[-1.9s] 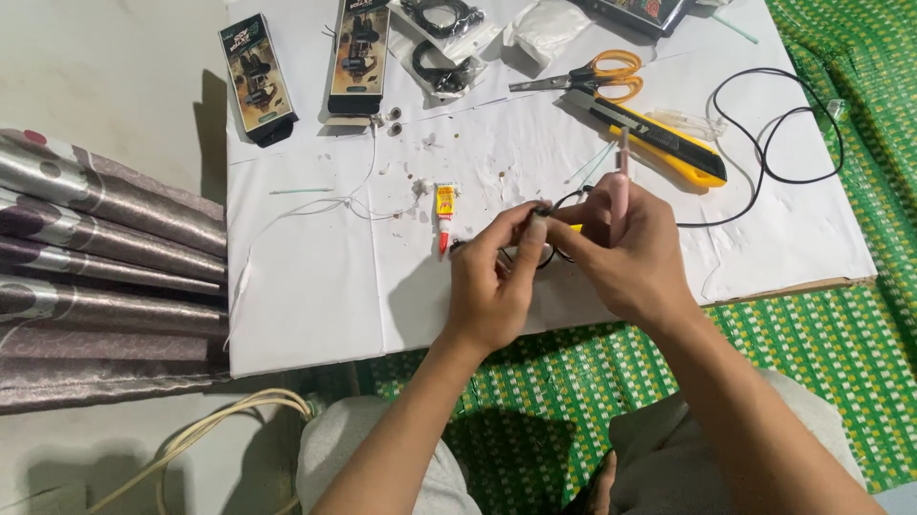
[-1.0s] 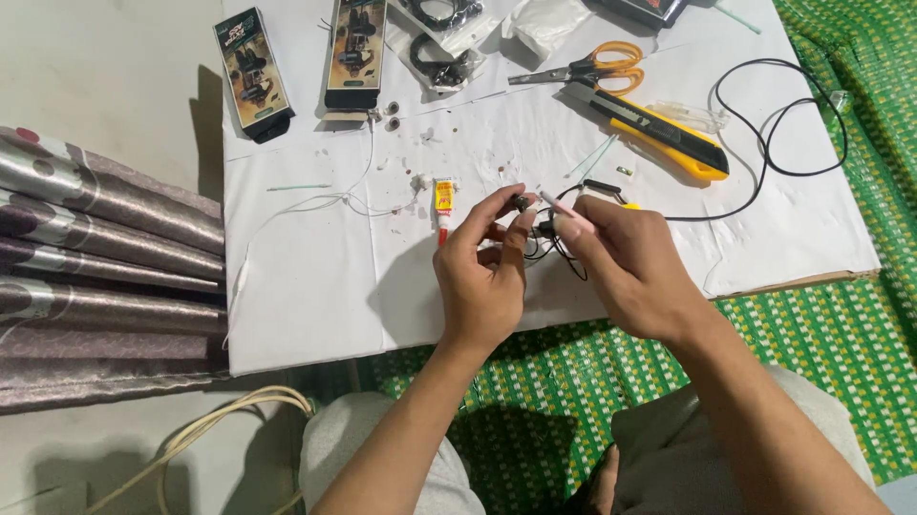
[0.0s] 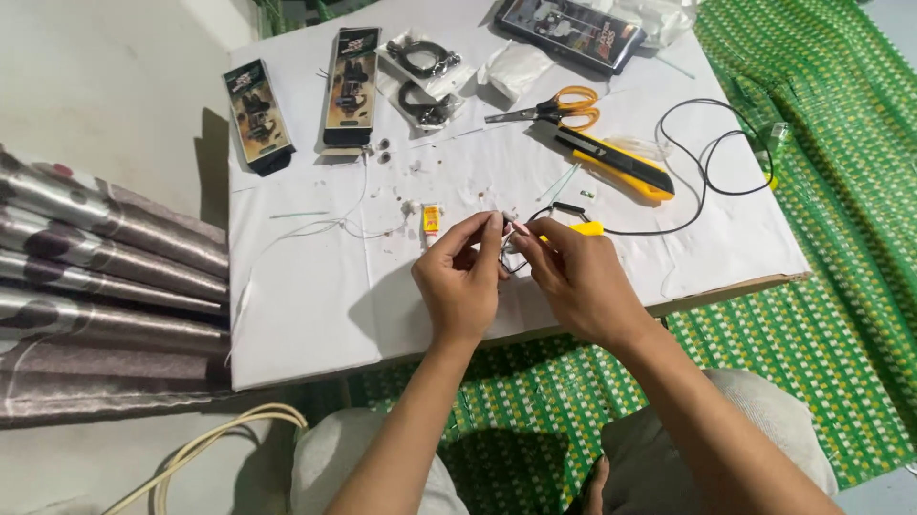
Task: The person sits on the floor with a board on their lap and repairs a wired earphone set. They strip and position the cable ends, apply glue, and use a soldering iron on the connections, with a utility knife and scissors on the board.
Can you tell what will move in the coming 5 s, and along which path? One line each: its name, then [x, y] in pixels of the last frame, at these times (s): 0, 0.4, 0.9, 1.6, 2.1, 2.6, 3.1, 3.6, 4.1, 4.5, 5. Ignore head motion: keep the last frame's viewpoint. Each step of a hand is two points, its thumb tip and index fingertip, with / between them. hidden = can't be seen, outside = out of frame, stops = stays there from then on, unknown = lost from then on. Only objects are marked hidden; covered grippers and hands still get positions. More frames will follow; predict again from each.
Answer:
black wired earphones: [512, 249] [498, 236] [497, 239] [502, 237] [496, 238] [501, 240] [499, 239] [500, 239] [502, 241] [515, 237] [530, 237]
pink-handled metal-tipped tool: [527, 235] [510, 220] [490, 214] [505, 214] [497, 215] [506, 211] [506, 217] [504, 217] [496, 218] [543, 197] [537, 155]
left hand: [499, 220]/[497, 213] [483, 208]/[485, 204] [482, 215]/[487, 211] [486, 215]/[489, 219] [478, 215]/[482, 219] [473, 216]/[480, 219] [469, 214]/[478, 220] [467, 215]/[475, 202] [473, 216]/[486, 209] [475, 220]/[477, 188] [504, 229]/[494, 191]
right hand: [526, 239]/[517, 241] [511, 219]/[498, 256] [507, 217]/[504, 278] [513, 219]/[497, 255] [508, 223]/[517, 221] [506, 224]/[525, 229] [513, 219]/[521, 243] [512, 219]/[519, 248] [510, 223]/[518, 246] [545, 201]/[556, 207] [623, 188]/[630, 143]

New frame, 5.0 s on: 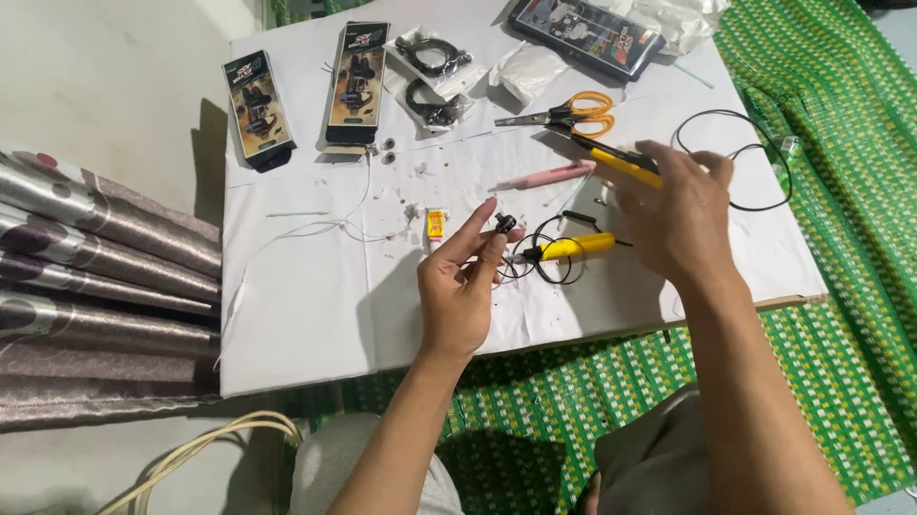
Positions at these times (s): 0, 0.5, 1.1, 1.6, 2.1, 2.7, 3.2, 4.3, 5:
black wired earphones: [530, 249] [534, 246] [537, 253] [535, 250] [497, 253] [498, 257] [511, 255] [532, 250] [534, 250]
yellow and black utility knife: [619, 157] [621, 162] [611, 178] stops
small clear plastic packet: [644, 151] [644, 151] [663, 143] [651, 120] hidden hidden hidden hidden hidden
left hand: [503, 240]/[494, 200] [505, 233]/[507, 224] [471, 231]/[495, 259] [470, 224]/[491, 261] [483, 220]/[485, 241] [494, 226]/[493, 229] [463, 216]/[500, 214] [521, 239]/[523, 214] [528, 244]/[528, 224]
right hand: [625, 199]/[634, 153] [633, 200]/[642, 172] [648, 169]/[656, 141] [651, 147]/[647, 127] [511, 230]/[507, 242] [520, 240]/[507, 239] [544, 229]/[516, 194] [570, 188]/[545, 186] [556, 194]/[530, 201]

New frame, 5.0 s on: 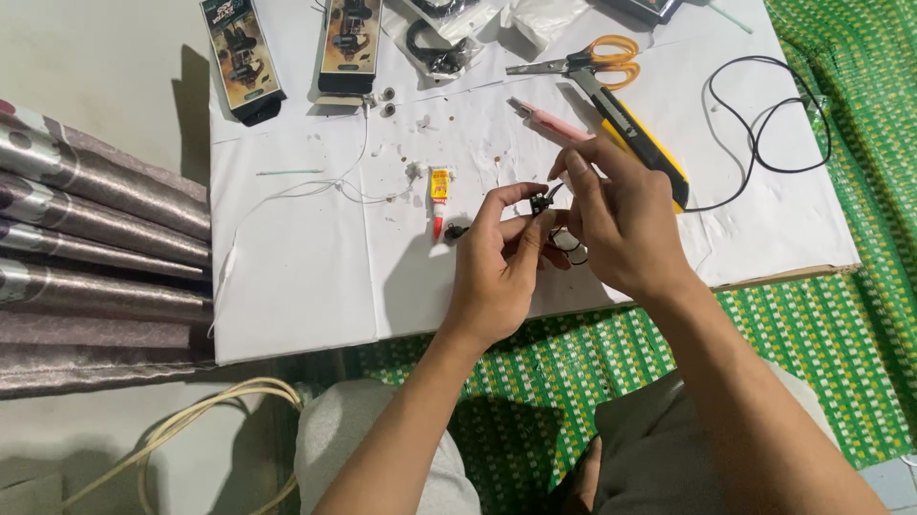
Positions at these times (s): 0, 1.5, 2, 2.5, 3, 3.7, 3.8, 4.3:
black wired earphones: [553, 223] [547, 217] [552, 222] [553, 226] [547, 224] [534, 222] stops
pink-handled metal-tipped tool: [553, 123] [553, 123] [553, 123] [553, 123] [557, 91] [568, 180] [567, 175] [587, 161]
left hand: [547, 216]/[547, 193] [549, 215]/[555, 201] [530, 215]/[532, 197] [525, 206]/[524, 203] [530, 203]/[535, 210] [504, 218]/[519, 234] [505, 217]/[518, 233] [515, 212]/[517, 236]
right hand: [581, 160]/[550, 168] [557, 179]/[542, 175] [685, 95]/[697, 54] [621, 130]/[627, 107] [566, 119]/[575, 110] [546, 191]/[561, 181] [546, 178]/[556, 173] [581, 159]/[586, 162]

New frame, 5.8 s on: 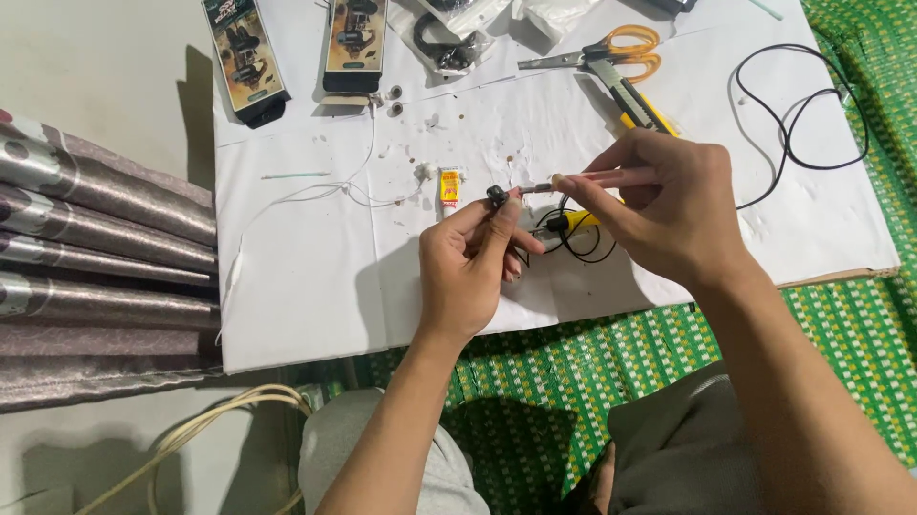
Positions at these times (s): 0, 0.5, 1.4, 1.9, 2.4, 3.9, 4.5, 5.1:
pink-handled metal-tipped tool: [595, 180] [591, 182] [582, 201] [615, 180] [610, 176] [567, 157] stops
yellow and black utility knife: [635, 106] [635, 106] [635, 106] [635, 106] [635, 106] [635, 106] [635, 106] [648, 130]
left hand: [515, 209]/[533, 203] [520, 215]/[534, 212] [542, 229]/[554, 215] [520, 211]/[537, 228] [508, 208]/[530, 243] [521, 212]/[519, 197] [541, 231]/[520, 215] [544, 233]/[529, 229]
right hand: [564, 187]/[591, 182] [562, 191]/[586, 189] [565, 183]/[582, 203] [575, 177]/[598, 187] [572, 174]/[598, 191] [627, 217]/[628, 191] [610, 219]/[611, 184] [653, 159]/[672, 132]

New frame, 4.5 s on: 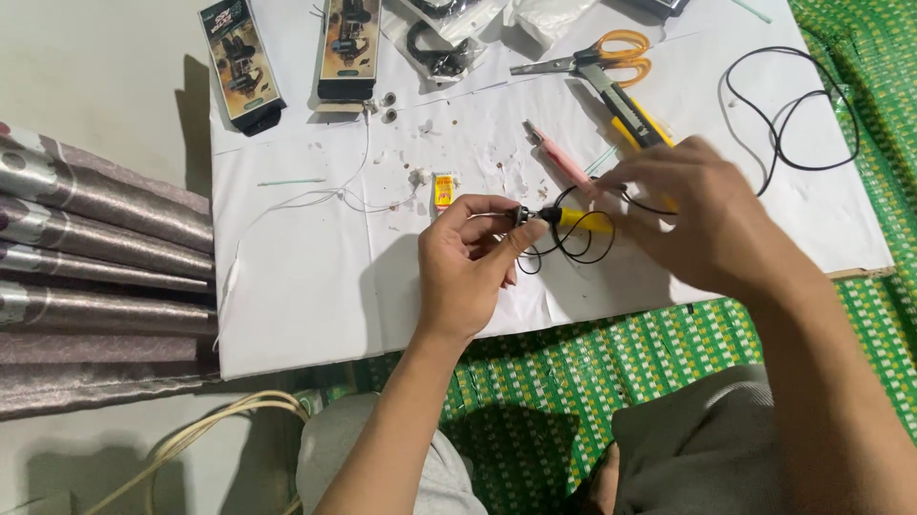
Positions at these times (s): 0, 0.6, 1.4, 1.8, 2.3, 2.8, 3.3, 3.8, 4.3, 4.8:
black wired earphones: [549, 230] [556, 231] [536, 227] [526, 216] [530, 217] [527, 219] [528, 223] stops
yellow and black utility knife: [636, 123] [640, 130] [521, 169] [533, 199] [566, 225] [576, 220] [578, 223] [576, 229] stops
left hand: [537, 232]/[517, 216] [540, 234]/[526, 230] [509, 211]/[509, 211] [488, 197]/[495, 197] [498, 206]/[509, 181] [490, 205]/[507, 189] [499, 205]/[512, 185] [501, 205]/[501, 187] [497, 203]/[499, 198] [503, 206]/[502, 205]
right hand: [607, 219]/[607, 184] [649, 158]/[668, 131] [578, 204]/[558, 175] [575, 222]/[543, 174] [591, 258]/[575, 291] [588, 269]/[573, 297] [586, 279]/[586, 319] [566, 286]/[573, 312] [562, 291]/[564, 325] [562, 291]/[561, 327]

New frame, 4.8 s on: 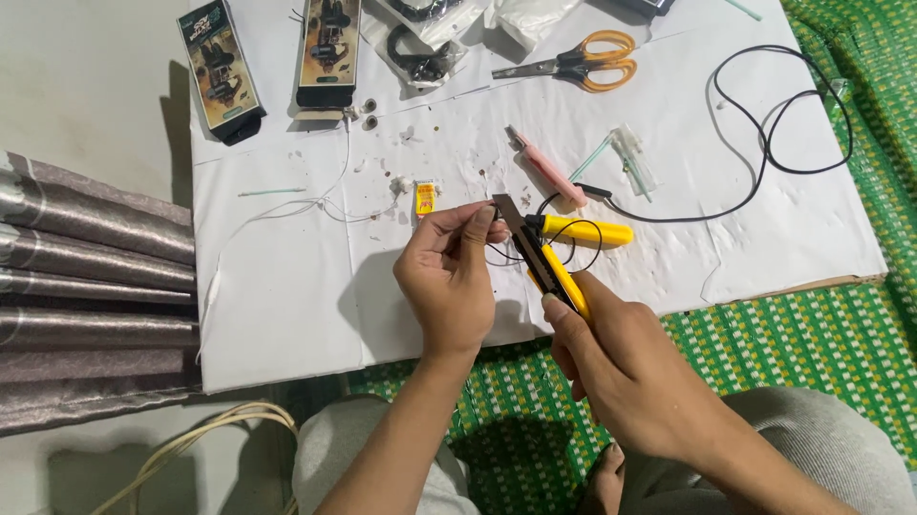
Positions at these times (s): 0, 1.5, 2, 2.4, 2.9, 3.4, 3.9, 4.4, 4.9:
black wired earphones: [510, 236] [519, 279] [522, 278] [536, 276] [538, 269] [528, 244] [518, 267] [528, 284] [524, 282]
yellow and black utility knife: [547, 266] [580, 247] [588, 239] [576, 210] [578, 187] [606, 179] [581, 191] [559, 203] [560, 206]
left hand: [489, 216]/[489, 213] [510, 293]/[509, 269] [517, 309]/[514, 269] [522, 292]/[531, 294] [537, 289]/[538, 297] [520, 266]/[517, 252] [497, 254]/[516, 298] [522, 278]/[511, 319] [507, 278]/[507, 308]
right hand: [552, 303]/[551, 340] [540, 296]/[561, 287] [551, 279]/[558, 265] [544, 257]/[548, 246] [541, 250]/[535, 185] [551, 246]/[567, 227] [540, 249]/[551, 233] [537, 265]/[550, 239] [540, 265]/[553, 241]

